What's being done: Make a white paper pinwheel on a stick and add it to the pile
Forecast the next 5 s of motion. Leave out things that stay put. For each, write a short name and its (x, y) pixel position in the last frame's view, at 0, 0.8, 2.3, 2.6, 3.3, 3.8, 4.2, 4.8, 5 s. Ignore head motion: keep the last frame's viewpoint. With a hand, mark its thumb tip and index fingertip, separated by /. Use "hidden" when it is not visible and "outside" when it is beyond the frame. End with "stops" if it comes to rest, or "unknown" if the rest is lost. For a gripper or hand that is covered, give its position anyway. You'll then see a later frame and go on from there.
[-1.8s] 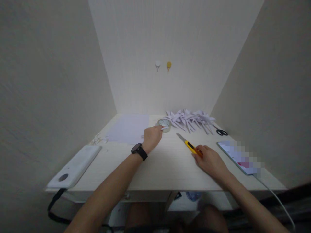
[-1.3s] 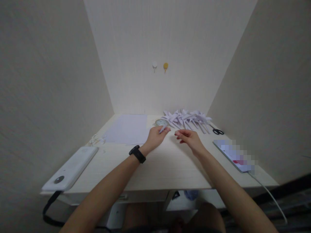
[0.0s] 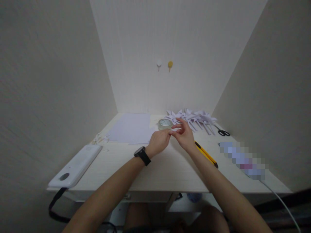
right hand: (170, 131)/(176, 120) (177, 133)/(182, 123) (180, 132)/(186, 126) (180, 132)/(185, 125) (179, 133)/(183, 126) (175, 135)/(175, 137) (173, 136)/(174, 137) (172, 136)/(173, 136) (172, 136)/(175, 132)

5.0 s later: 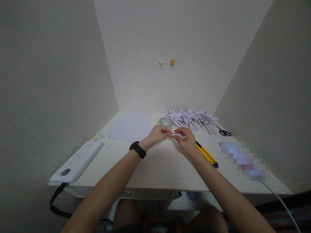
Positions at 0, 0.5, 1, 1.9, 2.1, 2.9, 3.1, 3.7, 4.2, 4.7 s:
rolled white paper stick: (174, 135) (173, 135) (173, 136) (173, 134) (172, 134) (166, 138) stops
left hand: (172, 134)/(172, 136) (173, 134)/(172, 134) (171, 136)/(171, 133) (170, 134)/(172, 134) (169, 135)/(170, 134) (167, 140)/(167, 142) (167, 140)/(167, 142) (169, 141)/(167, 143) stops
right hand: (172, 135)/(175, 131) (174, 134)/(173, 134) (172, 137)/(172, 137) (175, 134)/(175, 132) (176, 133)/(175, 133) (173, 142)/(174, 144) stops

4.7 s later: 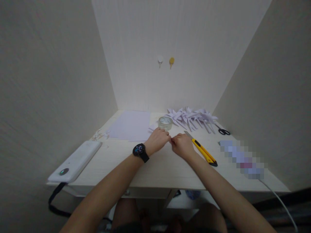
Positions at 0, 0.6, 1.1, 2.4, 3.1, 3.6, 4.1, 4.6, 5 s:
left hand: (169, 140)/(167, 141) (168, 140)/(168, 142) (170, 140)/(169, 141) (169, 139)/(168, 141) (170, 135)/(168, 137) (169, 139)/(167, 141) (168, 139)/(166, 141) (169, 139)/(166, 141) (163, 135)/(164, 138)
right hand: (172, 141)/(173, 144) (173, 142)/(173, 144) (174, 141)/(175, 143) (174, 140)/(175, 142) (173, 137)/(173, 139) (173, 140)/(174, 144) (173, 140)/(174, 144) (173, 140)/(174, 144) (174, 139)/(172, 137)

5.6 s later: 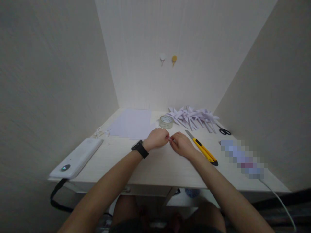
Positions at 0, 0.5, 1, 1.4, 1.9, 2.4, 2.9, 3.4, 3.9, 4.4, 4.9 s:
rolled white paper stick: (169, 138) (164, 134) (168, 130) (170, 132) (169, 134) (172, 136) (173, 136) (175, 136) (175, 135) (175, 135) (173, 137)
left hand: (167, 138)/(167, 140) (163, 132)/(162, 134) (172, 132)/(174, 130) (172, 133)/(173, 132) (172, 135)/(174, 134) (174, 137)/(175, 135) (174, 137)/(174, 136) (176, 137)/(175, 136) (177, 137)/(176, 136) (175, 136)/(176, 134) (172, 136)/(171, 138)
right hand: (170, 140)/(171, 143) (175, 137)/(174, 139) (175, 132)/(175, 132) (177, 131)/(174, 132) (173, 135)/(174, 135) (175, 137)/(177, 136) (176, 137)/(178, 135) (175, 138)/(177, 137) (176, 138)/(178, 136) (177, 136)/(178, 135) (173, 136)/(173, 138)

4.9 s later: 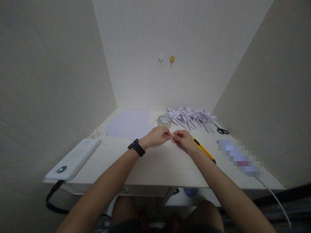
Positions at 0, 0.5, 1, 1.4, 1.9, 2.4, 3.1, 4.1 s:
left hand: (170, 136)/(169, 138) (168, 138)/(168, 139) (168, 136)/(168, 138) (168, 137)/(166, 139) (167, 138)/(166, 141) (168, 140)/(165, 142) (168, 139)/(166, 141) (171, 134)/(173, 133)
right hand: (171, 136)/(171, 137) (171, 139)/(171, 140) (171, 137)/(171, 138) (171, 139)/(170, 140) (171, 140)/(172, 142) (171, 142)/(172, 145) (170, 140)/(172, 143) (173, 132)/(174, 135)

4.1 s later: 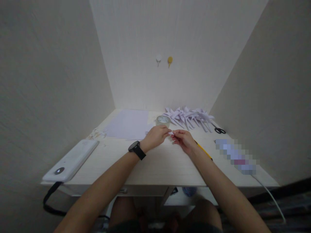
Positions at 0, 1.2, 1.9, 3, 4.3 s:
yellow utility knife: (200, 146) (207, 149) (201, 182) (206, 132) (201, 137)
rolled white paper stick: (170, 133) (170, 143) (169, 145) (169, 145) (166, 144)
left hand: (170, 134)/(171, 133) (170, 144)/(172, 142) (183, 169)/(181, 167) (172, 139)/(172, 139) (166, 146)/(170, 149)
right hand: (171, 133)/(172, 135) (205, 150)/(206, 143) (211, 201)/(201, 179) (192, 128)/(191, 129) (185, 142)/(185, 138)

